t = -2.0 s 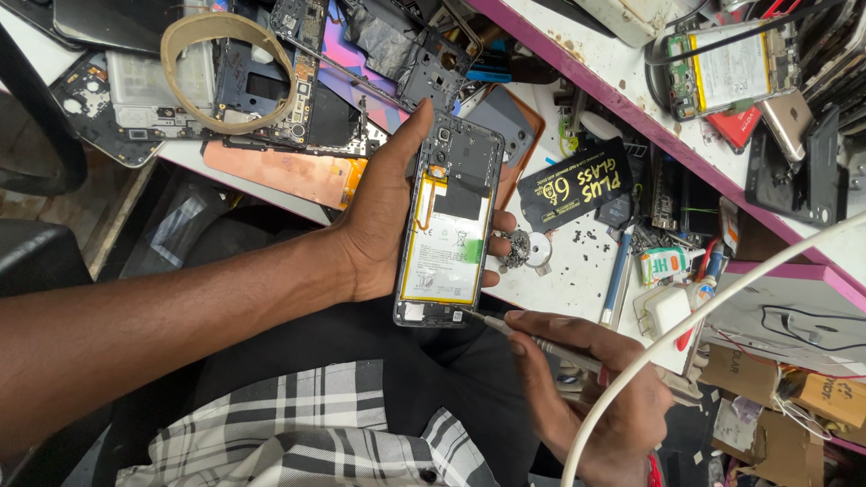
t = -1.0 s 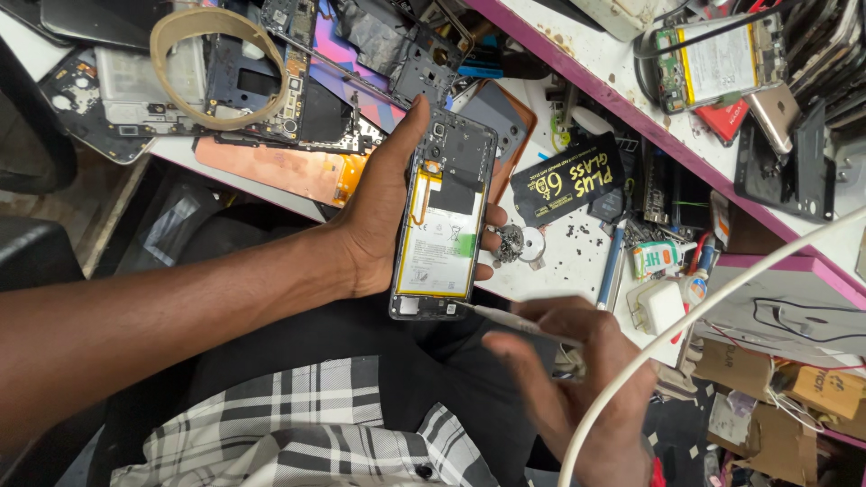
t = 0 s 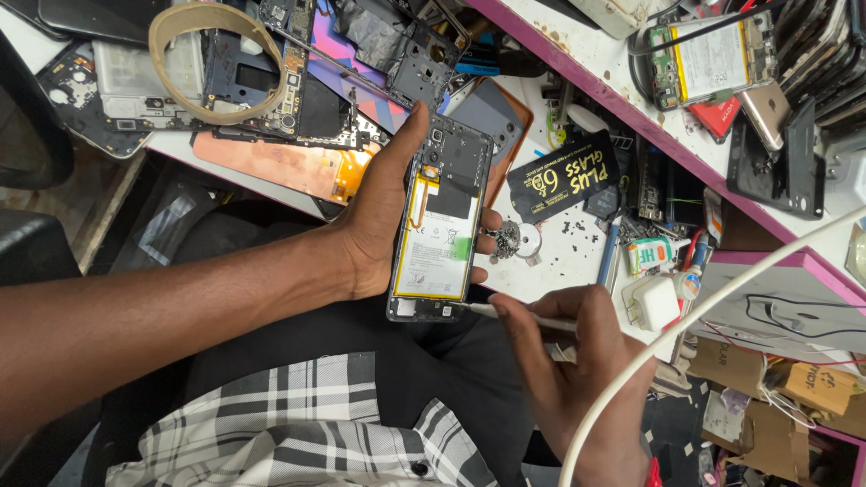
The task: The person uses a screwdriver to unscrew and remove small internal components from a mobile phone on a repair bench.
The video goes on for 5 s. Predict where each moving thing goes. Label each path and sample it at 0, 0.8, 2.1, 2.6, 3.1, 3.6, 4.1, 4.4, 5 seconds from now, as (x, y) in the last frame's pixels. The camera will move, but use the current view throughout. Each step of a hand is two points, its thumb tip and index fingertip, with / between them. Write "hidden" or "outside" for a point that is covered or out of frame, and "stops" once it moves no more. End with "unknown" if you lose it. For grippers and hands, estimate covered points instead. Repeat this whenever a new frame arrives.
opened smartphone with exposed battery: (440, 218) (434, 213) (445, 252) (460, 262) (458, 251) (450, 241) stops
silver precision screwdriver with red cap: (530, 319) (531, 312) (565, 245) (581, 255) (601, 260) (594, 254) (587, 250) (585, 246) (584, 240)
left hand: (408, 100)/(498, 177) (399, 93)/(485, 179) (443, 145)/(510, 219) (472, 151)/(537, 225) (469, 147)/(525, 221) (456, 139)/(516, 204) stops
right hand: (505, 313)/(546, 318) (511, 329)/(540, 302) (559, 244)/(585, 232) (567, 249)/(595, 237) (592, 253)/(629, 242) (586, 247)/(614, 236) (576, 244)/(602, 233) (577, 240)/(601, 230) (577, 235)/(602, 226)

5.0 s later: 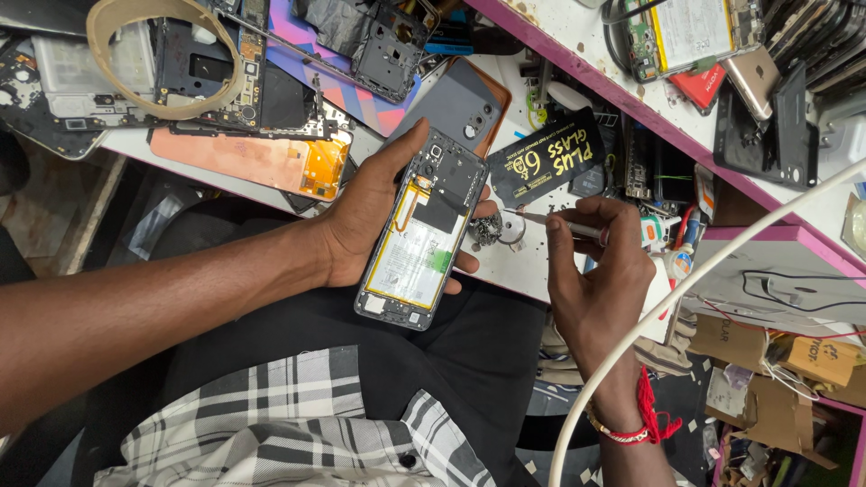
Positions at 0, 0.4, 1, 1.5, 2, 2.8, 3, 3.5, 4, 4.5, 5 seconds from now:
silver precision screwdriver with red cap: (562, 223) (561, 226) (547, 231) (534, 228) (530, 227) (528, 227) (529, 227) (530, 222) (527, 222) (537, 222) (539, 239)
right hand: (554, 218)/(580, 208) (553, 220)/(578, 206) (524, 224)/(520, 216) (505, 223)/(501, 217) (505, 224)/(502, 219) (506, 223)/(503, 221) (506, 224)/(502, 219) (507, 217)/(500, 218) (506, 218)/(498, 218) (510, 213)/(501, 215) (519, 218)/(516, 217)

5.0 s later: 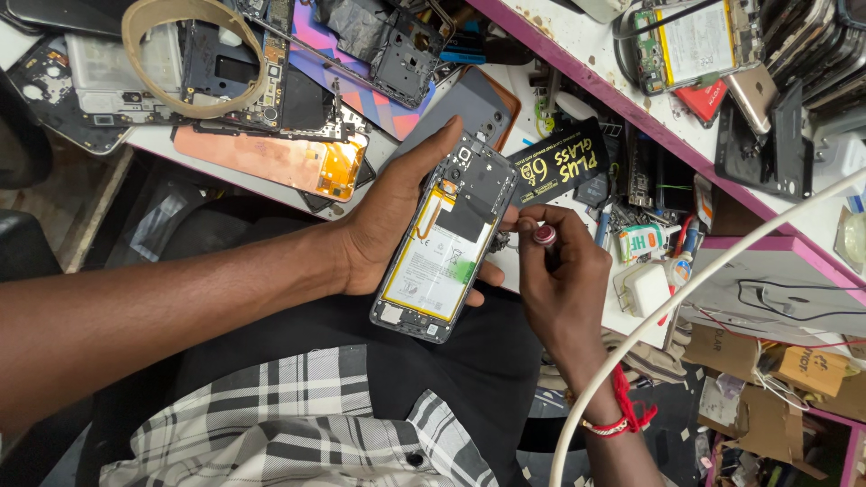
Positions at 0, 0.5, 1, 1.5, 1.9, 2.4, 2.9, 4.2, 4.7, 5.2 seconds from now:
opened smartphone with exposed battery: (444, 238) (443, 237) (436, 237) (438, 238) (436, 238) (435, 237) (434, 236) (427, 219) stops
silver precision screwdriver with red cap: (547, 242) (530, 246) (584, 254) (611, 240) (604, 240) (600, 241) (594, 240) (512, 317) (503, 341) (504, 320)
left hand: (444, 117)/(514, 199) (449, 121)/(510, 197) (443, 118)/(512, 187) (447, 120)/(513, 197) (446, 118)/(513, 197) (443, 120)/(509, 192) (439, 119)/(508, 193) (405, 100)/(489, 195) (398, 99)/(486, 191) (394, 103)/(479, 194)
right hand: (527, 222)/(524, 221) (517, 231)/(522, 217) (587, 216)/(582, 207) (634, 221)/(659, 233) (622, 223)/(652, 234) (615, 226)/(645, 237) (607, 231)/(640, 240) (514, 321)/(549, 310) (481, 341)/(524, 330) (485, 342)/(520, 307)

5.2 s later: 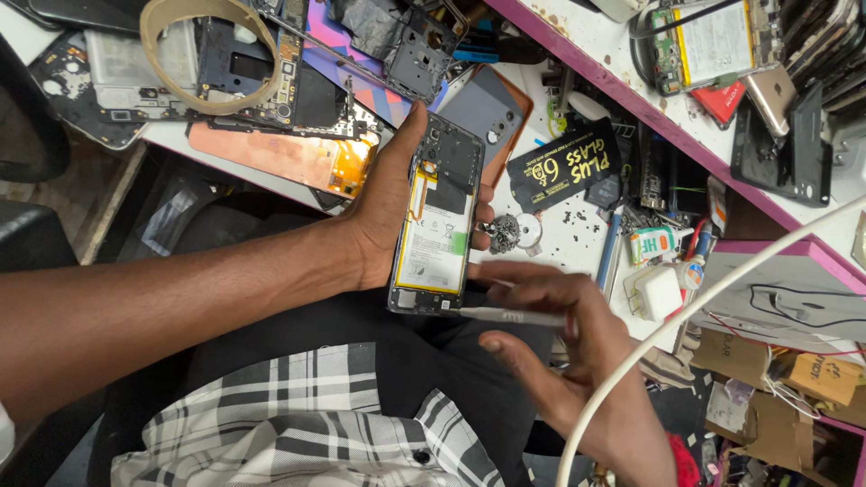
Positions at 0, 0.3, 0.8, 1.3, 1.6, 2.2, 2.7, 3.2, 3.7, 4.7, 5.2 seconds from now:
opened smartphone with exposed battery: (436, 215) (436, 213) (433, 213) (438, 226) (438, 229) (438, 228) (440, 229) (444, 229) (443, 231) (439, 233) (437, 259)
silver precision screwdriver with red cap: (514, 317) (511, 319) (518, 317) (628, 229) (582, 220) (580, 219) (593, 225) (602, 236) (595, 241) (628, 233) (544, 267)
left hand: (408, 98)/(490, 191) (409, 99)/(485, 192) (404, 96)/(486, 191) (427, 111)/(502, 199) (434, 119)/(503, 186) (431, 118)/(502, 187) (434, 114)/(507, 188) (435, 111)/(515, 205) (435, 111)/(514, 212) (432, 119)/(508, 197) (444, 147)/(501, 248)
right hand: (495, 338)/(531, 304) (486, 350)/(520, 314) (493, 318)/(534, 301) (625, 216)/(650, 212) (585, 208)/(603, 203) (589, 204)/(605, 201) (606, 207)/(621, 207) (612, 219)/(631, 214) (594, 227)/(626, 220) (599, 233)/(605, 222) (506, 262)/(502, 256)

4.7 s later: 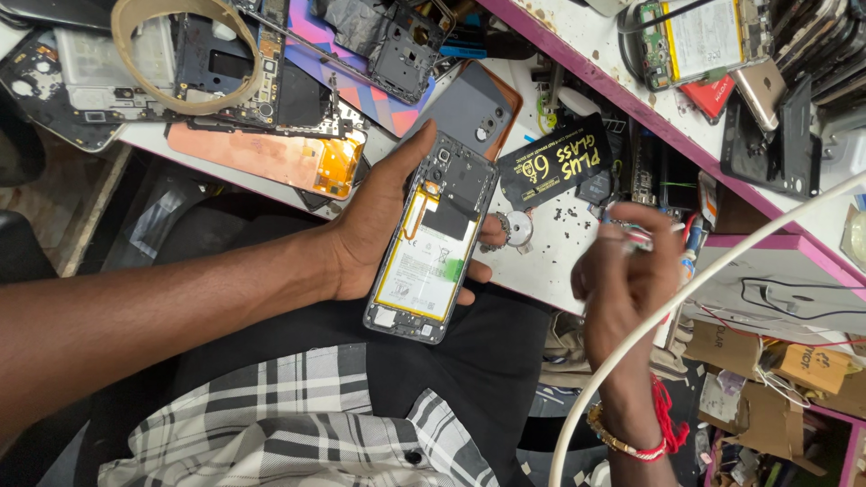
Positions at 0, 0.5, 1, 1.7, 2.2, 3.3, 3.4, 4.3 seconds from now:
opened smartphone with exposed battery: (430, 237) (429, 263) (429, 254) (426, 252) (428, 251) (427, 251) (433, 248) (434, 247)
silver precision screwdriver with red cap: (622, 235) (538, 268) (564, 256) (542, 230) (537, 230) (545, 230) (544, 237) (604, 251)
left hand: (422, 120)/(501, 199) (434, 149)/(494, 250) (431, 140)/(494, 234) (430, 144)/(486, 223) (430, 139)/(488, 220) (428, 136)/(491, 218) (428, 137)/(498, 209) (431, 128)/(509, 210)
right hand: (593, 235)/(599, 224) (500, 264)/(495, 257) (536, 236)/(541, 240) (519, 219)/(512, 203) (514, 221)/(508, 215) (520, 216)/(519, 218) (520, 225)/(520, 224) (642, 209)/(629, 214)

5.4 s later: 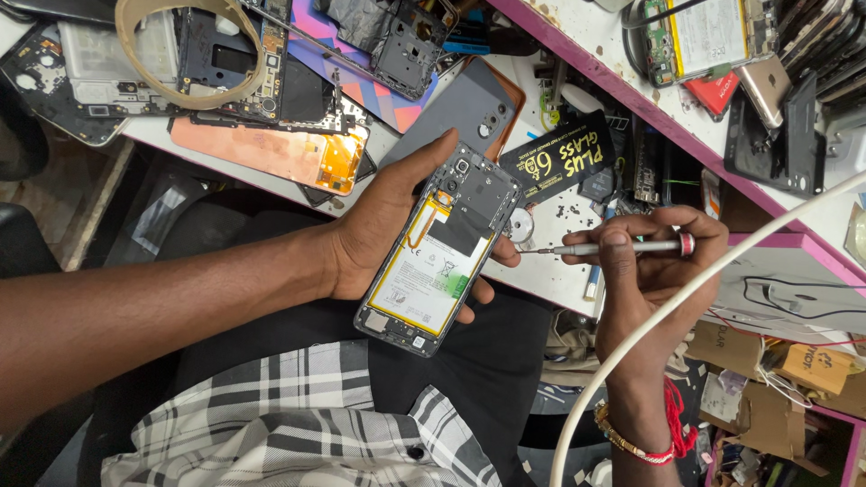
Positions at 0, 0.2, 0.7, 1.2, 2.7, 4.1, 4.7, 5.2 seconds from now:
opened smartphone with exposed battery: (437, 249) (437, 248) (436, 246) (436, 245) (431, 222) stops
silver precision screwdriver with red cap: (612, 248) (606, 252) (613, 265) (600, 271) (523, 311) (495, 342) (492, 335) (506, 348)
left hand: (442, 129)/(514, 217) (440, 127)/(518, 210) (437, 123)/(514, 217) (435, 124)/(512, 215) (405, 104)/(498, 186) (403, 109)/(484, 197) (400, 107)/(485, 194) (402, 99)/(485, 196)
right hand: (615, 229)/(656, 223) (605, 234)/(649, 218) (612, 244)/(666, 240) (587, 261)/(644, 254) (517, 311)/(560, 283) (461, 339)/(497, 323) (472, 350)/(510, 328) (486, 334)/(528, 329)

